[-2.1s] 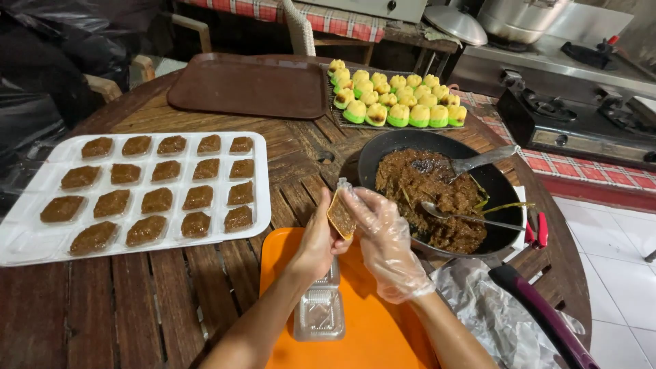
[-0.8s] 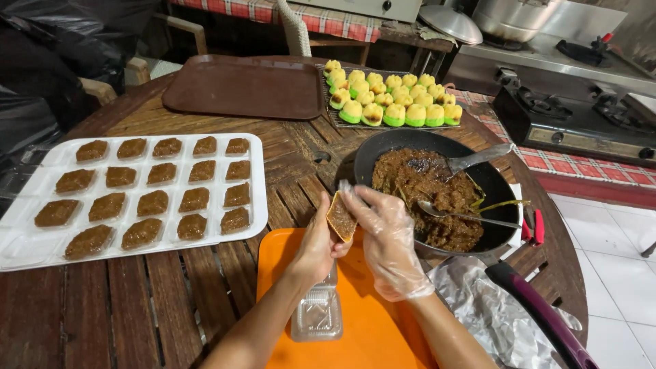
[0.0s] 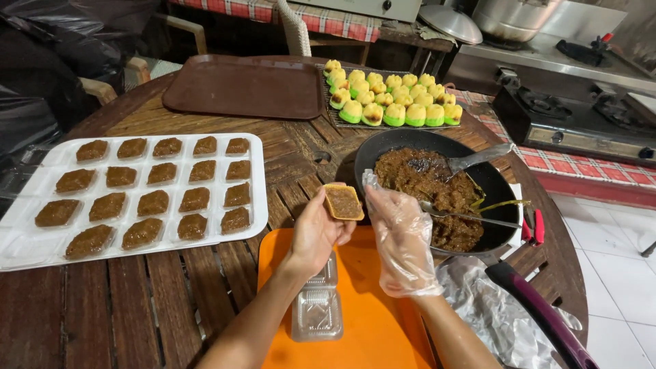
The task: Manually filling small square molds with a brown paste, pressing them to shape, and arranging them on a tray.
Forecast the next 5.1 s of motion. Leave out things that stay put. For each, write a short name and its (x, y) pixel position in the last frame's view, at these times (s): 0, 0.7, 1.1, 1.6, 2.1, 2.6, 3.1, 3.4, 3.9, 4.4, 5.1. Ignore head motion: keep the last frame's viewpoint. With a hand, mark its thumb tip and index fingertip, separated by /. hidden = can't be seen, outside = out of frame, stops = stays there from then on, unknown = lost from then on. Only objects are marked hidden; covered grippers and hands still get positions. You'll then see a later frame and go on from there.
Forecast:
small yellow square mold with brown paste: (343, 203) (334, 203) (334, 203) (346, 207) (335, 209) (336, 212) (329, 207) (335, 213) (335, 214) (326, 209) (336, 212)
left hand: (321, 188)/(343, 187) (324, 192)/(331, 187) (326, 192)/(339, 185) (330, 201)/(338, 187) (328, 199)/(337, 192) (334, 196)/(341, 190) (324, 190)/(335, 194) (324, 189)/(338, 189) (324, 189)/(338, 192) (316, 185)/(329, 188) (327, 186)/(338, 196)
right hand: (377, 216)/(365, 188) (369, 214)/(346, 194) (351, 216)/(337, 190) (371, 208)/(363, 185) (331, 235)/(341, 197) (329, 236)/(336, 197) (332, 241)/(335, 193) (342, 255)/(348, 195) (351, 257)/(350, 192) (339, 249)/(335, 200) (333, 243)/(334, 226)

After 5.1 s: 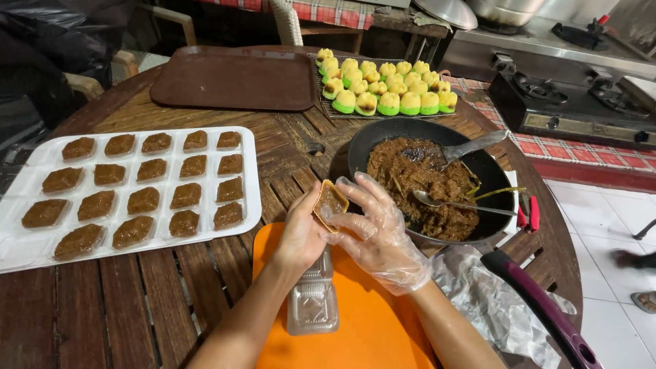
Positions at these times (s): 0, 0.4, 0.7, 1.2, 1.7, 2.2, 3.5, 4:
small yellow square mold with brown paste: (330, 206) (332, 206) (333, 208) (335, 212) (333, 211) (333, 209) (325, 207) (316, 204)
right hand: (328, 238)/(328, 220) (334, 232)/(338, 219) (334, 235)/(343, 233) (346, 226)/(344, 222) (339, 231)/(341, 225) (341, 230)/(330, 215) (331, 239)/(326, 214) (319, 261)/(314, 200)

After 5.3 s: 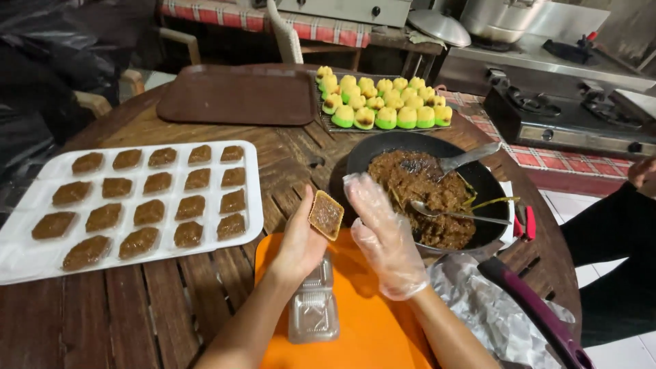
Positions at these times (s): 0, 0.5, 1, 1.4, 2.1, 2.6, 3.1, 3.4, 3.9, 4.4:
left hand: (314, 184)/(336, 190) (324, 190)/(335, 193) (322, 193)/(332, 197) (318, 196)/(328, 199) (309, 192)/(328, 201) (316, 191)/(336, 203) (314, 189)/(333, 198) (301, 193)/(325, 202) (300, 184)/(329, 190) (302, 186)/(321, 196)
right hand: (355, 236)/(348, 187) (325, 253)/(329, 200) (326, 244)/(325, 200) (324, 243)/(325, 201) (328, 253)/(317, 207) (337, 258)/(315, 208) (346, 262)/(320, 216) (333, 261)/(312, 224) (344, 245)/(333, 197) (326, 264)/(319, 212)

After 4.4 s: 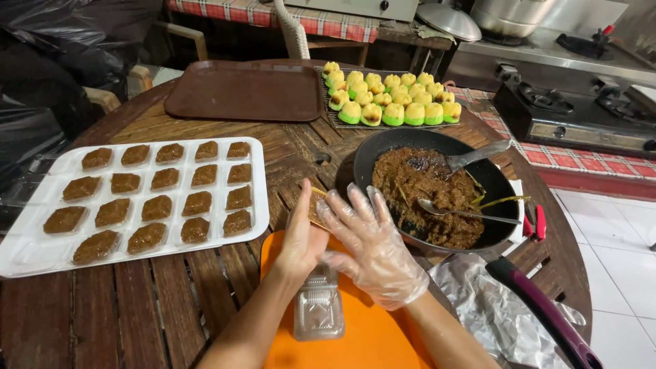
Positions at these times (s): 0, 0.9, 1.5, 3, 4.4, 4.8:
small yellow square mold with brown paste: (320, 209) (330, 216) (331, 216) (332, 213) (325, 216) (347, 229)
left hand: (306, 182)/(325, 192) (308, 197)/(329, 206) (310, 187)/(329, 196) (315, 176)/(334, 191) (307, 178)/(345, 192) (346, 197)/(350, 209)
right hand: (330, 261)/(322, 208) (324, 267)/(329, 199) (331, 259)/(318, 216) (333, 244)/(329, 236) (339, 241)/(329, 201) (403, 205)/(403, 191)

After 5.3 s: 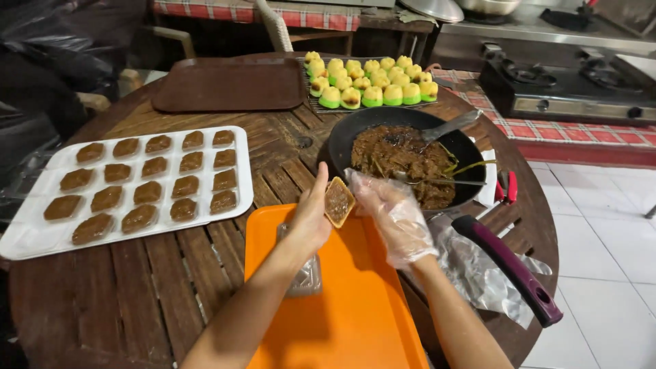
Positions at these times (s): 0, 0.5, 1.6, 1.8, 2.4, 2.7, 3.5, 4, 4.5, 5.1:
small yellow square mold with brown paste: (338, 202) (344, 190) (371, 176) stops
left hand: (323, 163)/(340, 186) (327, 146)/(339, 175) (315, 299)/(310, 290) (313, 295)/(312, 291) (302, 235)/(303, 227) (297, 231)/(300, 227) (303, 230)/(308, 230) (304, 230)/(307, 229) (298, 228)/(298, 220) (287, 234)/(286, 230)
right hand: (355, 188)/(347, 179) (357, 188)/(350, 182) (392, 168)/(370, 162) (398, 169)/(374, 163) (390, 169)/(375, 163) (386, 173)/(377, 164) (391, 170)/(378, 160) (391, 171)/(381, 161) (387, 174)/(380, 164) (386, 168)/(376, 163)

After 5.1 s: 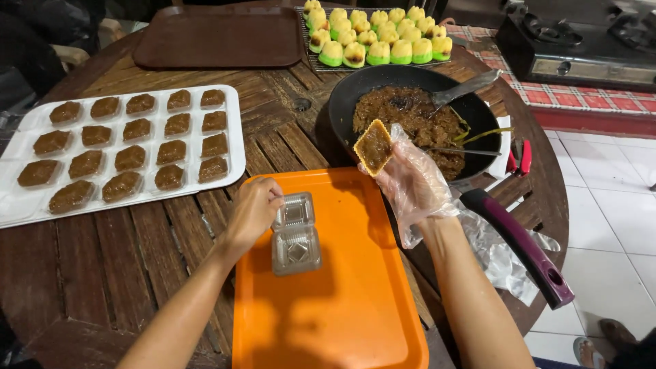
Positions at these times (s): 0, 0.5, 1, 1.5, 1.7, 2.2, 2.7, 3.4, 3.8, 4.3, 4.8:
small yellow square mold with brown paste: (374, 147) (373, 145) (373, 148) (374, 149) (374, 148) (373, 147) (378, 145) (362, 157) (342, 168) (320, 188) (319, 188)
clear plastic clamshell container: hidden hidden hidden (302, 233) (303, 231) (302, 236) (310, 207) (322, 170) (319, 177) (317, 167) (324, 167)
stack of clear plastic clamshell containers: (294, 232) (299, 230) (301, 230) (301, 239) (302, 241) (301, 257) stops
left hand: (284, 204)/(282, 200) (283, 203)/(282, 199) (280, 200)/(284, 197) (289, 202)/(310, 198) (290, 201)/(311, 194) (290, 212)/(289, 209) (285, 180)/(275, 166) (294, 150)/(307, 143) (291, 143)/(317, 150) (285, 142)/(319, 145) (291, 145)/(327, 148)
right hand: (393, 134)/(381, 129) (390, 147)/(375, 130) (394, 140)/(383, 131) (395, 136)/(382, 130) (394, 139)/(381, 131) (394, 137)/(382, 128) (402, 132)/(380, 128) (378, 154)/(364, 133) (335, 176)/(339, 146) (307, 199)/(311, 170) (308, 201)/(301, 174)

